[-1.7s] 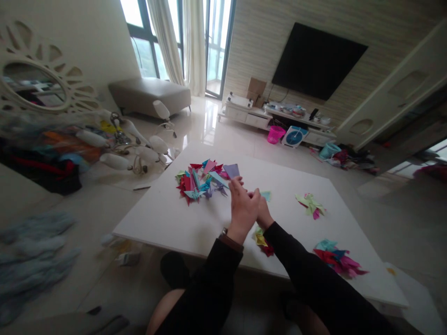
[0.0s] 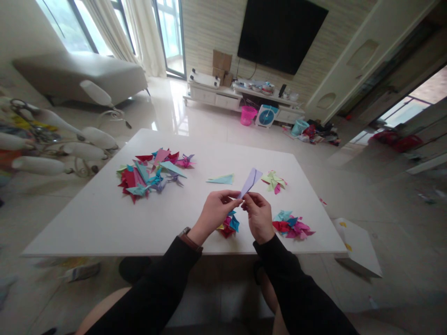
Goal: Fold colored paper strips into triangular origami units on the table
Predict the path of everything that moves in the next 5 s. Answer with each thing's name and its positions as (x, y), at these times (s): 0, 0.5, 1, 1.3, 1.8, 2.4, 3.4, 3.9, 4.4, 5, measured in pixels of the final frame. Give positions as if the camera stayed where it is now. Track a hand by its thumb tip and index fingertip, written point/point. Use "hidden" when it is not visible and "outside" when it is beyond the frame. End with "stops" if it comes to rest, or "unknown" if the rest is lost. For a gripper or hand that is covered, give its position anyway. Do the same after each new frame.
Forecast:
purple paper airplane: (249, 182) (245, 182) (245, 184) (243, 184) (252, 186) (257, 192) (256, 192) (245, 191) (237, 194) (232, 178)
left hand: (243, 201)/(242, 195) (243, 198)/(244, 196) (243, 200)/(244, 198) (241, 199)/(240, 193) (237, 200)/(241, 198) (236, 203)/(237, 197) (236, 199)/(236, 197) (225, 201)/(223, 196) (215, 203)/(216, 200) (178, 192)/(187, 188)
right hand: (245, 195)/(245, 195) (245, 195)/(246, 195) (242, 197)/(246, 196) (245, 196)/(251, 196) (244, 200)/(244, 198) (245, 200)/(247, 200) (244, 200)/(247, 200) (246, 195)/(250, 194) (241, 196)/(247, 195) (234, 181)/(242, 183)

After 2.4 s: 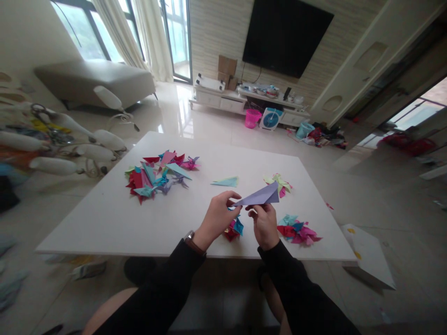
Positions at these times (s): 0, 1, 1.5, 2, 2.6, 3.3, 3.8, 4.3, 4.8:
purple paper airplane: (262, 195) (262, 196) (251, 194) (243, 197) (237, 181) (224, 183) (227, 181) stops
light blue paper crane: (145, 192) (145, 192) (145, 192) (145, 192) (145, 192) (145, 192) (145, 192) (192, 198) (238, 205)
left hand: (240, 207)/(242, 200) (241, 202)/(241, 200) (230, 204)/(228, 199) (220, 206)/(221, 203) (184, 194)/(192, 190) (187, 194)/(192, 192) (188, 193)/(190, 191) (176, 194)/(180, 193) (215, 212)/(216, 206)
right hand: (250, 204)/(251, 203) (249, 203)/(252, 204) (251, 198)/(255, 198) (246, 199)/(251, 198) (239, 184)/(246, 186) (225, 182)/(227, 180) unknown

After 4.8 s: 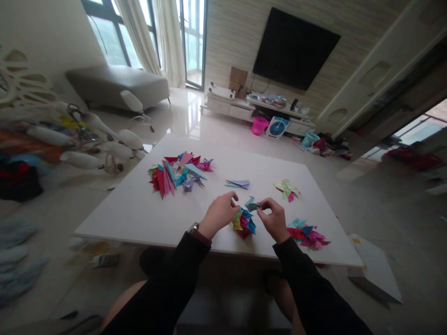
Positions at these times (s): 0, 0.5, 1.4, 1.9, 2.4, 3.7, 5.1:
light blue paper crane: (251, 205) (254, 199) (256, 198) (257, 200) (259, 198) (265, 200) (331, 227)
left hand: (236, 207)/(237, 203) (258, 204)/(252, 198) (255, 204)/(252, 199) (256, 204)/(253, 198) (259, 205)/(254, 197) (251, 210)/(259, 199) (253, 209)/(258, 203)
right hand: (258, 207)/(259, 209) (266, 207)/(264, 206) (266, 208)/(260, 206) (265, 208)/(261, 204) (270, 208)/(266, 203) (259, 208)/(260, 209) (321, 227)/(323, 227)

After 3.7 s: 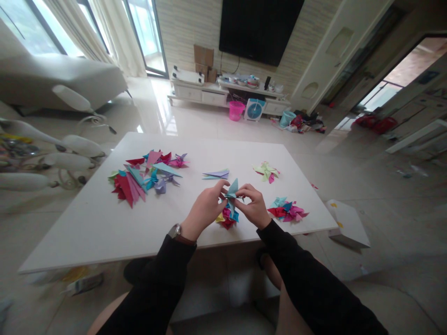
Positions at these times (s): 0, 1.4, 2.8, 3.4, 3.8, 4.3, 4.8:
light blue paper crane: (232, 190) (306, 201) (298, 201) stops
purple paper crane: (161, 186) (161, 186) (161, 186) (161, 186) (161, 186) (164, 186) (221, 173)
left hand: (225, 201)/(231, 188) (229, 200)/(233, 192) (228, 203)/(233, 200) (219, 205)/(223, 205) (176, 200)/(173, 196) (174, 197)/(167, 188) (215, 198)/(221, 179)
right hand: (232, 198)/(233, 199) (301, 202)/(302, 202) (288, 188)/(288, 187) (225, 213)/(219, 205) (225, 215)/(220, 211) (223, 215)/(219, 213) (230, 188)/(230, 184)

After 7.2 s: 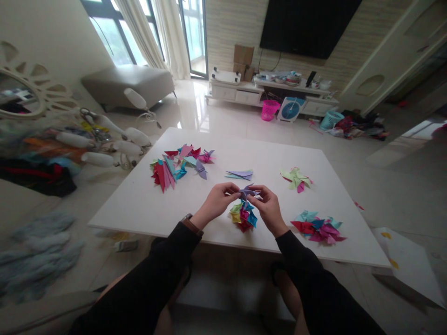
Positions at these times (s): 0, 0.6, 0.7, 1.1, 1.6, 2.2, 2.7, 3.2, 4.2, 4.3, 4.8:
purple paper crane: (247, 193) (246, 189) (244, 189) (243, 189) (292, 183) (377, 226) (360, 236) (348, 236) hidden hidden (350, 240)
left hand: (242, 195)/(241, 195) (241, 192)/(239, 192) (242, 192)/(239, 192) (241, 192)/(237, 192) (235, 196)/(234, 191) (245, 200)/(245, 195) (240, 199)/(239, 195) (239, 200)/(239, 195) (238, 199)/(242, 196) (237, 196)/(241, 194) (220, 188)/(223, 184)
right hand: (246, 197)/(248, 190) (250, 194)/(252, 192) (249, 194)/(251, 192) (250, 193)/(251, 193) (299, 183)/(299, 184) (384, 227)/(388, 229) (362, 236)/(367, 238) (353, 237)/(351, 236) (291, 185)/(291, 186) (267, 184)/(267, 185) (197, 178)/(197, 176)

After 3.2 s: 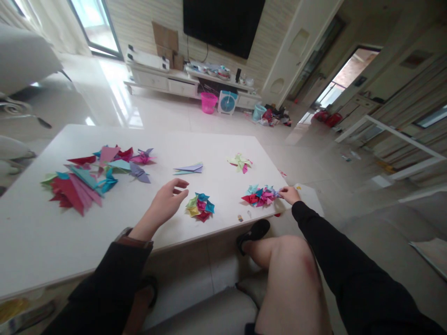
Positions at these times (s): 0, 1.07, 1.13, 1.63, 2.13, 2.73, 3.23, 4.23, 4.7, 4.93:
purple paper crane: (139, 172) (139, 172) (139, 172) (139, 172) (155, 172) (200, 183) (204, 192) (250, 169) (268, 179) (266, 183)
left hand: (188, 191)/(189, 187) (187, 191)/(190, 187) (185, 189)/(189, 185) (163, 184)/(166, 179) (151, 184)/(157, 183) (194, 191)/(196, 188) (199, 195)/(201, 195) (191, 198)/(192, 194) stops
right hand: (279, 194)/(278, 194) (234, 168)/(234, 168) (215, 172)/(215, 172) (134, 184)/(133, 182) (159, 177)/(161, 178) (209, 189)/(207, 190) (207, 193)/(210, 195) (253, 172)/(254, 174) (271, 180)/(271, 181) (268, 182)/(268, 183)

